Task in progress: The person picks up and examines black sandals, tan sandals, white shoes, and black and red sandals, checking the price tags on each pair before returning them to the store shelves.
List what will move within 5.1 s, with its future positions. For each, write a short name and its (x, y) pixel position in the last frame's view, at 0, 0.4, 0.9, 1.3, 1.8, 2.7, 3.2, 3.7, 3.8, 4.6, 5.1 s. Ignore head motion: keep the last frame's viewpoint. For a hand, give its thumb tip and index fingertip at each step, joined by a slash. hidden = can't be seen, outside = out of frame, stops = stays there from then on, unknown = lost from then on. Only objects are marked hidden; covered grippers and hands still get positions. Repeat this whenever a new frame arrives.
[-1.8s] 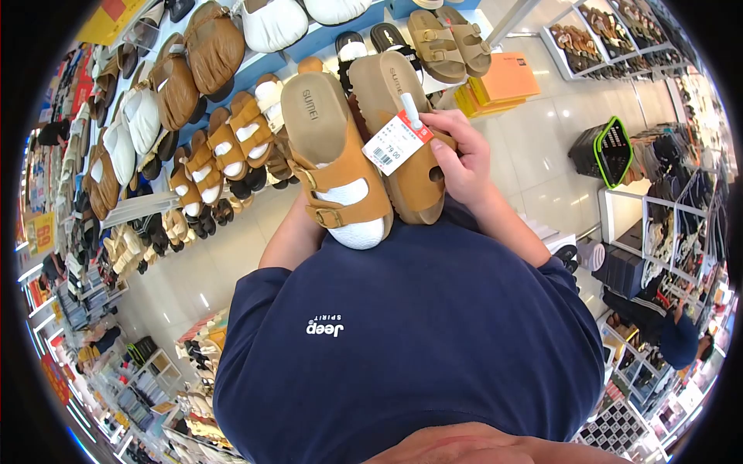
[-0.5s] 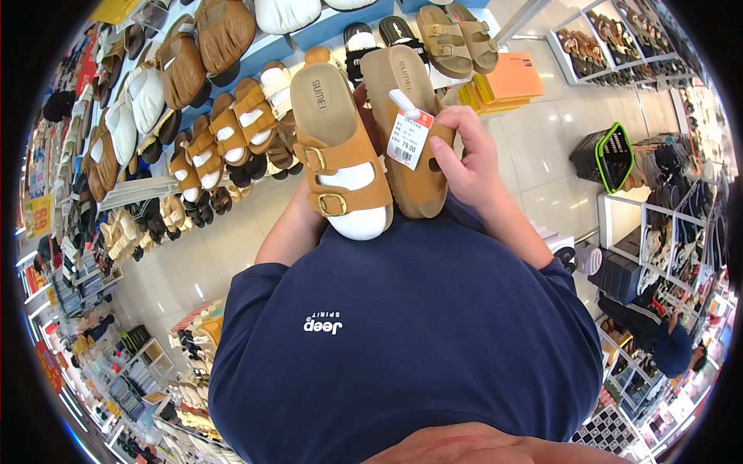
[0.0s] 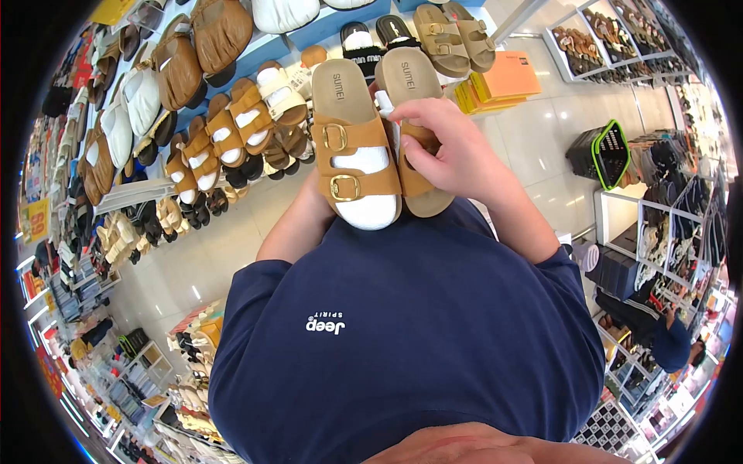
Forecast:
pair of tan buckle sandals: (383, 139) (394, 143) (449, 147) (485, 151) (467, 120) hidden hidden (435, 91) stops
left hand: (349, 99)/(374, 82) (371, 115)/(400, 105) (418, 98)/(464, 102) (459, 111)/(483, 123) (399, 139)/(406, 150) (369, 253)/(377, 262) (369, 243)/(373, 251) (350, 215)/(348, 218) (346, 206)/(343, 211) (420, 134)/(415, 139) (497, 129)/(486, 128)
right hand: (409, 144)/(398, 117) (401, 153)/(391, 125) (477, 131)/(482, 126) (511, 123)/(519, 125) (478, 112)/(481, 107) (438, 64)/(434, 54) (450, 77)/(447, 68) (473, 169)/(474, 170) (479, 175)/(481, 177) (523, 195)/(521, 201) (571, 193)/(568, 195)

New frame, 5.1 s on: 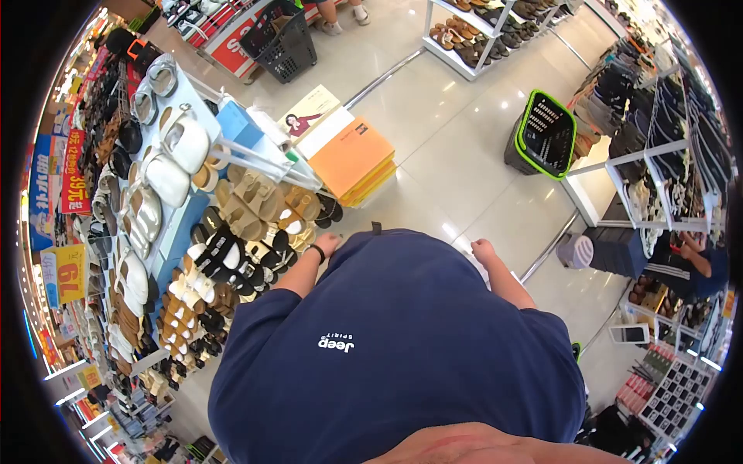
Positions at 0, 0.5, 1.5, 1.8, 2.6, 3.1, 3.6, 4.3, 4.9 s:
left hand: (340, 240)/(336, 240) (374, 166)/(367, 169) (338, 91)/(342, 97) (321, 99)/(324, 109) (383, 99)/(390, 103) (467, 105)/(475, 106) (527, 211)/(530, 211) (430, 315)/(435, 316) (321, 373)/(327, 369)
right hand: (472, 244)/(473, 246) (490, 199)/(491, 204) (454, 42)/(458, 46) (412, 19)/(417, 21) (337, 15)/(339, 16) (367, 54)/(367, 56) (374, 170)/(373, 171) (332, 218)/(333, 215) (233, 311)/(238, 310)

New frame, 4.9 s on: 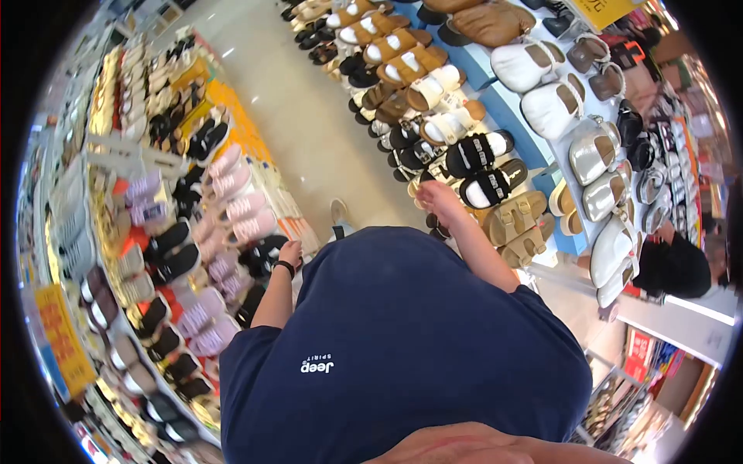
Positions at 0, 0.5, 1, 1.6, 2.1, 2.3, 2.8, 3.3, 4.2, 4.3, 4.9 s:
pair of white braided-strap mules: (541, 86) (541, 86) (541, 86) (541, 86) (546, 84) (549, 81) (549, 97) (407, 91) (389, 85) (388, 86) (374, 58)
left hand: (300, 240)/(301, 243) (296, 157)/(297, 162) (273, 171)/(270, 174) (327, 113)/(325, 112) (312, 114)/(309, 116) (319, 99)/(316, 104) (393, 53)/(402, 57) (377, 13)/(399, 23) (353, 28)/(368, 34) (354, 30)/(369, 34) (332, 34)/(339, 21)
right hand: (424, 184)/(421, 188) (455, 85)/(450, 84) (528, 73)/(552, 61) (521, 58)/(544, 63) (525, 45)/(544, 67) (527, 39)/(544, 66) (554, 70)/(541, 68) (470, 76)/(456, 63) (435, 61)/(415, 52) (436, 63)/(416, 54) (450, 62)/(416, 62)

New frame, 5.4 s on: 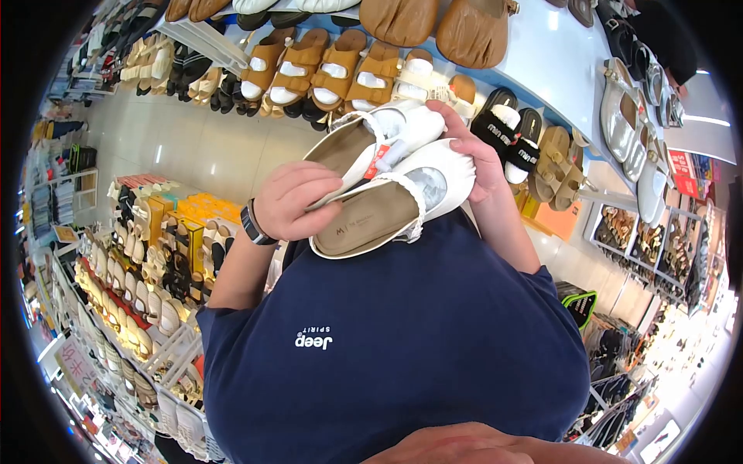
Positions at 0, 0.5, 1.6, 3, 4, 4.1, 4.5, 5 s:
pair of white braided-strap mules: (389, 180) (395, 178) (377, 182) (366, 179) (258, 195) (256, 195) (250, 196) (246, 196)
left hand: (334, 204)/(335, 197) (341, 200)/(343, 139) (308, 154)/(332, 161) (317, 155)/(339, 160) (234, 172)/(250, 179) (233, 173)/(247, 180) (230, 178)/(236, 182) (226, 177)/(230, 182)
right hand: (453, 143)/(428, 106) (465, 161)/(447, 112) (436, 177)/(414, 160) (411, 170)/(400, 170) (291, 195)/(285, 189) (287, 195)/(282, 187) (282, 190)/(273, 187) (285, 185)/(276, 185)

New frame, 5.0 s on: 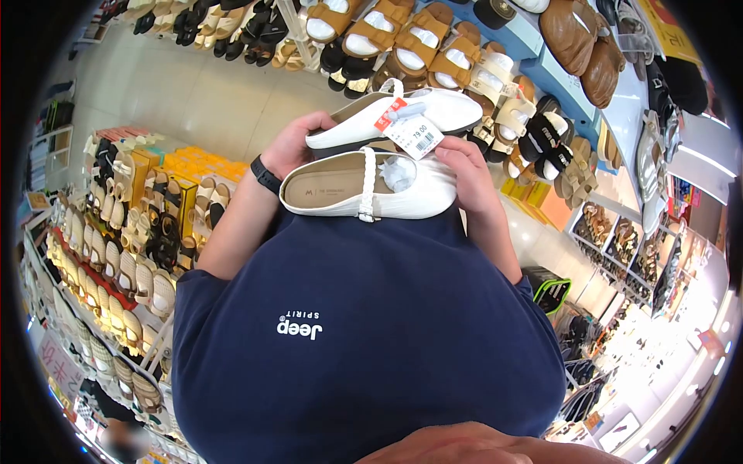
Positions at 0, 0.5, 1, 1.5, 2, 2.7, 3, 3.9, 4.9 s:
pair of white braided-strap mules: (381, 153) (393, 158) (403, 143) (444, 141) (447, 158) (447, 153) (480, 157) (596, 230) (601, 213)
left hand: (333, 123)/(344, 130) (350, 128)/(367, 135) (353, 151)/(363, 104) (383, 174)/(389, 104) (372, 191)/(380, 115) (357, 101)/(426, 116) (424, 104)/(471, 114) (598, 236)/(586, 212) (582, 248)/(602, 200)
right hand: (437, 152)/(419, 149) (446, 157)/(431, 154) (468, 163)/(457, 129) (505, 139)/(503, 112) (517, 132)/(505, 110) (523, 140)/(518, 111) (543, 143)/(533, 113) (619, 214)/(618, 197) (608, 217)/(604, 195)

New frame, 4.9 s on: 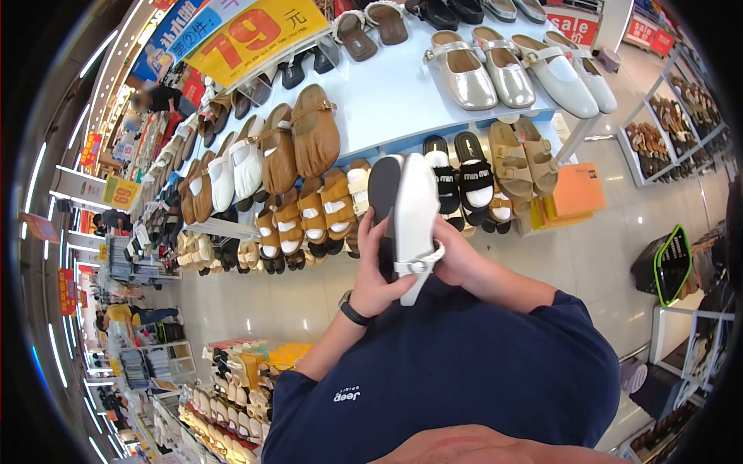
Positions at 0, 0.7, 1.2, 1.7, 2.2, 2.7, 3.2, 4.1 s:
pair of white braided-strap mules: (405, 226) (430, 204) (437, 203) (438, 204) (437, 205) (435, 206) (394, 253) (366, 120)
left hand: (414, 277)/(387, 219) (463, 273)/(432, 222) (469, 269)/(443, 220) (468, 270)/(445, 221) unknown

